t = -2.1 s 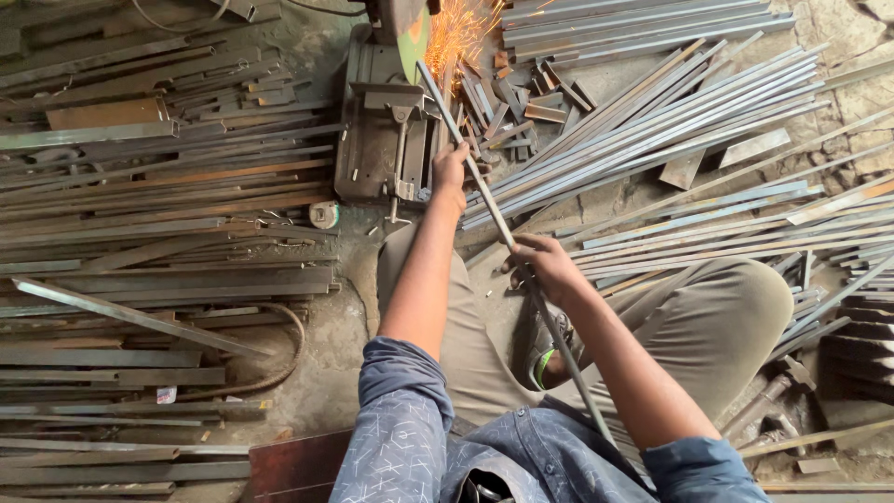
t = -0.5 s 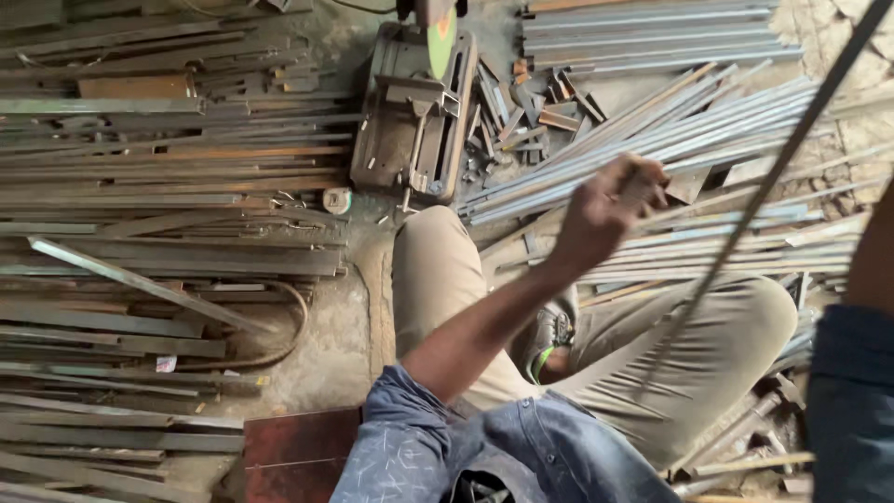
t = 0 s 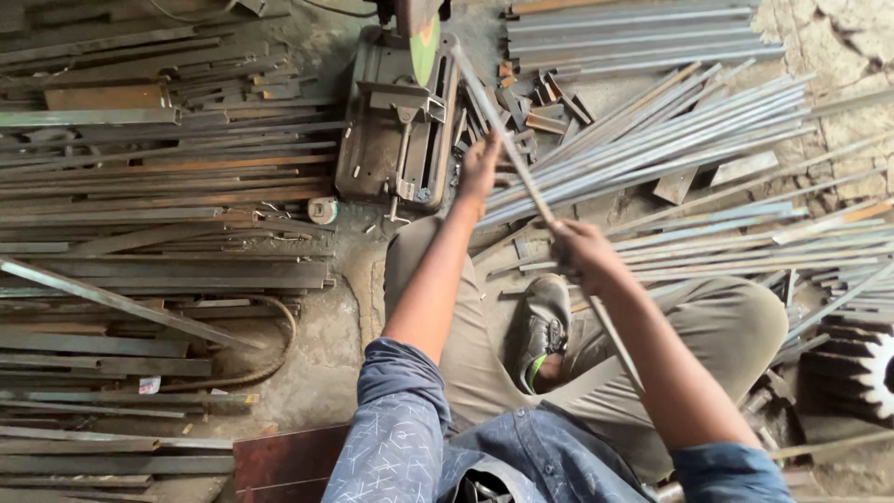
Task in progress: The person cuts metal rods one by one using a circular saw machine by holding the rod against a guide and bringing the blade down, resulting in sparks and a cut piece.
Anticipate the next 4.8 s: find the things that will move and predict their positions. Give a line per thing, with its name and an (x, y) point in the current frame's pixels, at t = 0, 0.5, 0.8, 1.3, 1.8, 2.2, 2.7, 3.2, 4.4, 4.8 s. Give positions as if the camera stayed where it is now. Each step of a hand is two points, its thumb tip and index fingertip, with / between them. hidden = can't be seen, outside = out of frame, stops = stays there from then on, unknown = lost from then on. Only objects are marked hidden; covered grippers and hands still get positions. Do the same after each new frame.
long thin square steel rod: (556, 231) (532, 269) (527, 262) (627, 176) (672, 121) (681, 198) (712, 282) (791, 340) hidden hidden
long thin square steel rod: hidden hidden hidden hidden hidden hidden hidden hidden (740, 140) (683, 167)
left hand: (494, 133)/(503, 136) (479, 133)/(486, 143) (478, 135)/(486, 143) (511, 99)/(509, 108) (523, 88)/(529, 91) (505, 111)/(513, 126) (477, 125)/(504, 150) (534, 171)/(525, 182) (596, 219)/(583, 228) (578, 130)/(568, 123)
right hand: (556, 222)/(543, 230) (511, 246)/(516, 223) (518, 235)/(510, 226) (606, 177)/(604, 174) (652, 123)/(651, 112) (662, 196)/(661, 182) (676, 253)/(677, 233) (786, 317)/(809, 308) (779, 108)/(764, 100) (687, 134)/(676, 162)

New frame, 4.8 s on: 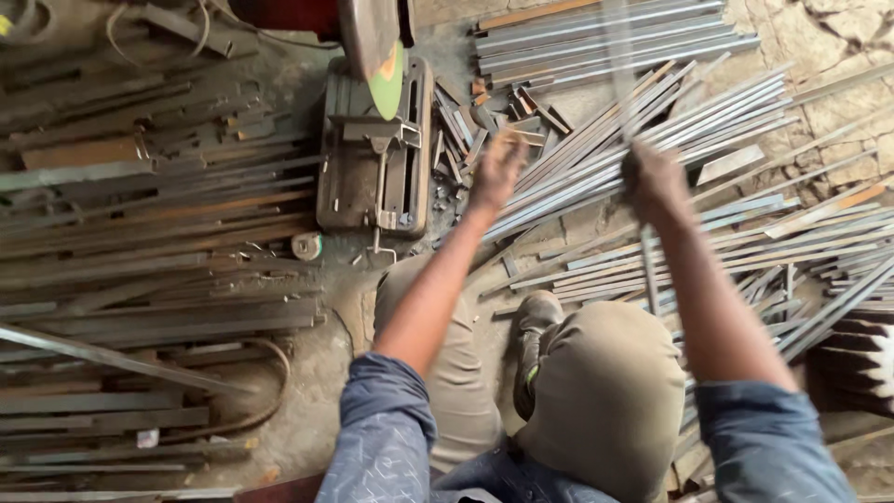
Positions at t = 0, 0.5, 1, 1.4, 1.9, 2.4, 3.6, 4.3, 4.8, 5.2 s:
long thin square steel rod: (636, 168) (528, 238) (646, 194) (557, 287) (516, 283) (494, 263) (676, 232) (695, 274) (505, 275) (500, 280)
left hand: (524, 143)/(517, 135) (460, 143)/(446, 143) (518, 73)/(515, 78) (454, 139)/(444, 136) (453, 162)/(452, 155) (438, 150)/(446, 160) (523, 205)/(521, 198) (551, 201)/(565, 197) (440, 170)/(453, 177) (437, 169)/(450, 177)
right hand: (634, 134)/(627, 163) (531, 232)/(524, 246) (641, 193)/(635, 204) (523, 228)/(506, 233) (487, 226)/(477, 236) (468, 235)/(472, 214) (634, 231)/(612, 224) (686, 195)/(678, 209) (495, 260)/(487, 266) (483, 272)/(491, 263)

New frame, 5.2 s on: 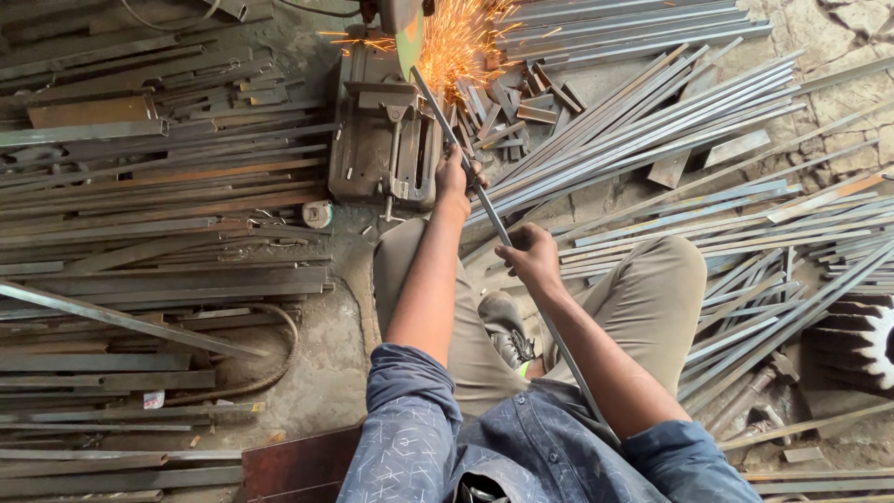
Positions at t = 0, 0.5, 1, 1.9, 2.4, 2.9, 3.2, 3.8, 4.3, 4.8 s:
long thin square steel rod: (514, 257) (521, 259) (607, 168) (723, 220) (792, 332) hidden hidden hidden hidden hidden
long thin square steel rod: hidden hidden hidden hidden hidden hidden (674, 152) (682, 220) (547, 265) (527, 257)
left hand: (455, 146)/(468, 155) (456, 140)/(476, 144) (502, 104)/(500, 102) (532, 180)/(520, 158) (493, 214)/(487, 198) (494, 212)/(493, 196) (576, 247)/(563, 245) (577, 229)/(584, 217) (481, 139)/(462, 130) (467, 126)/(470, 141)
right hand: (499, 248)/(507, 239) (506, 237)/(506, 220) (587, 171)/(585, 155) (713, 216)/(724, 205) (797, 327)/(817, 322) (740, 182)/(754, 172) (685, 126)/(668, 131) (662, 149)/(657, 150) (542, 259)/(538, 245) (508, 226)/(505, 220)

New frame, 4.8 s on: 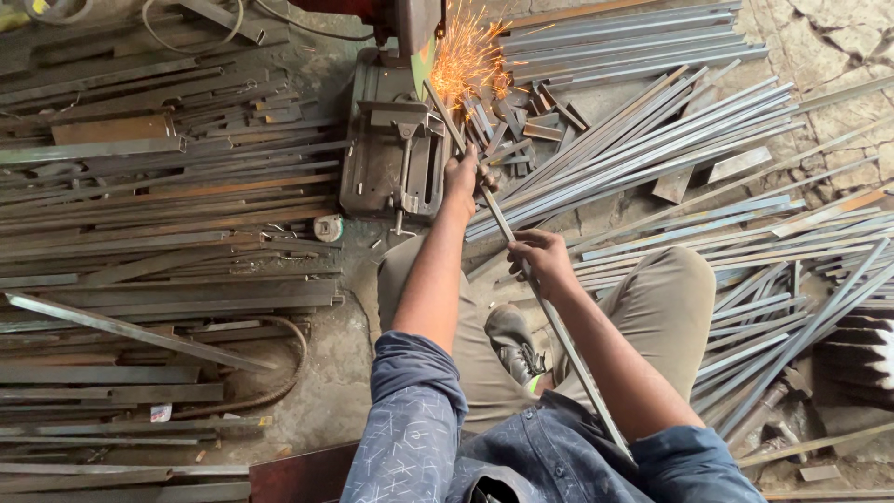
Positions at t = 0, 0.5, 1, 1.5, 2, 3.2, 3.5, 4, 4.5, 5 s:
long thin square steel rod: (531, 272) (527, 270) (724, 205) (771, 210) (552, 257) (602, 201) (664, 133) (686, 110) (710, 271) (812, 323)
left hand: (472, 142)/(475, 156) (463, 147)/(472, 150) (582, 187)/(562, 201) (651, 239)/(663, 235) (482, 145)/(486, 148) (497, 117)/(507, 125) (522, 91)/(533, 91) (511, 99)/(522, 99) (538, 177)/(531, 175) (535, 212)/(526, 191)
right hand: (512, 241)/(509, 235) (511, 239)/(508, 230) (706, 213)/(703, 206) (771, 90)/(764, 110) (537, 241)/(532, 232) (588, 198)/(583, 189) (643, 135)/(642, 127) (642, 114)/(644, 106) (701, 258)/(704, 252) (804, 310)/(815, 305)

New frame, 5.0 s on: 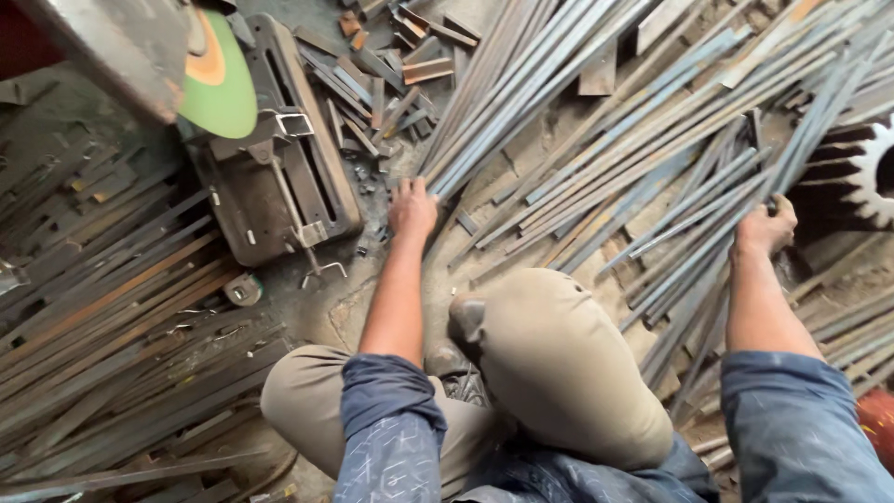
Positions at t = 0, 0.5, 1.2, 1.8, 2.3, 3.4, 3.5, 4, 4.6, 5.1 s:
long thin square steel rod: hidden (554, 102) (583, 103) (463, 302) (452, 295) (598, 254) (687, 211) (709, 199) (463, 293) (456, 289)
left hand: (438, 198)/(419, 178) (451, 213)/(450, 196) (590, 418)/(589, 363) (325, 192)/(334, 187) (322, 170)/(337, 181) (392, 215)/(375, 228) (460, 240)/(444, 242) (597, 291)/(618, 291) (316, 169)/(330, 172) (313, 164)/(332, 178)
right hand: (754, 199)/(764, 188) (565, 121)/(567, 116) outside (426, 281)/(426, 279) (419, 277)/(418, 269) (527, 256)/(518, 239) (593, 253)/(583, 229) (693, 68)/(674, 93) (435, 281)/(428, 279) (431, 278)/(435, 265)

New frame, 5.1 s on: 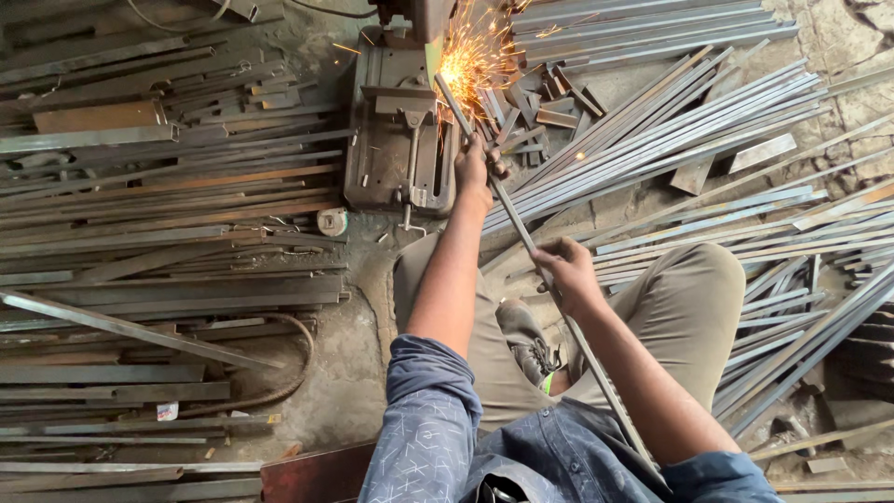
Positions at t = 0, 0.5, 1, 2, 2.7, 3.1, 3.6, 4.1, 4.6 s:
long thin square steel rod: (545, 274) (629, 212) (688, 108) (819, 333) hidden hidden hidden hidden hidden
long thin rusty steel rod: hidden hidden hidden hidden hidden (670, 132) (673, 201) (541, 263) (531, 265)
left hand: (476, 132)/(484, 149) (495, 113)/(513, 115) (517, 93)/(532, 81) (554, 148)/(553, 153) (544, 195)/(530, 186) (571, 177)/(545, 171) (569, 148)/(534, 111) (495, 142)/(483, 139) (479, 149)/(484, 149)
right hand: (532, 254)/(537, 247) (608, 199)/(599, 189) (668, 113)/(659, 98) (820, 302)/(823, 294) (758, 223)/(776, 205) (645, 161)/(648, 116) (657, 201)/(647, 194) (535, 233)/(511, 243) (512, 241)/(506, 238)

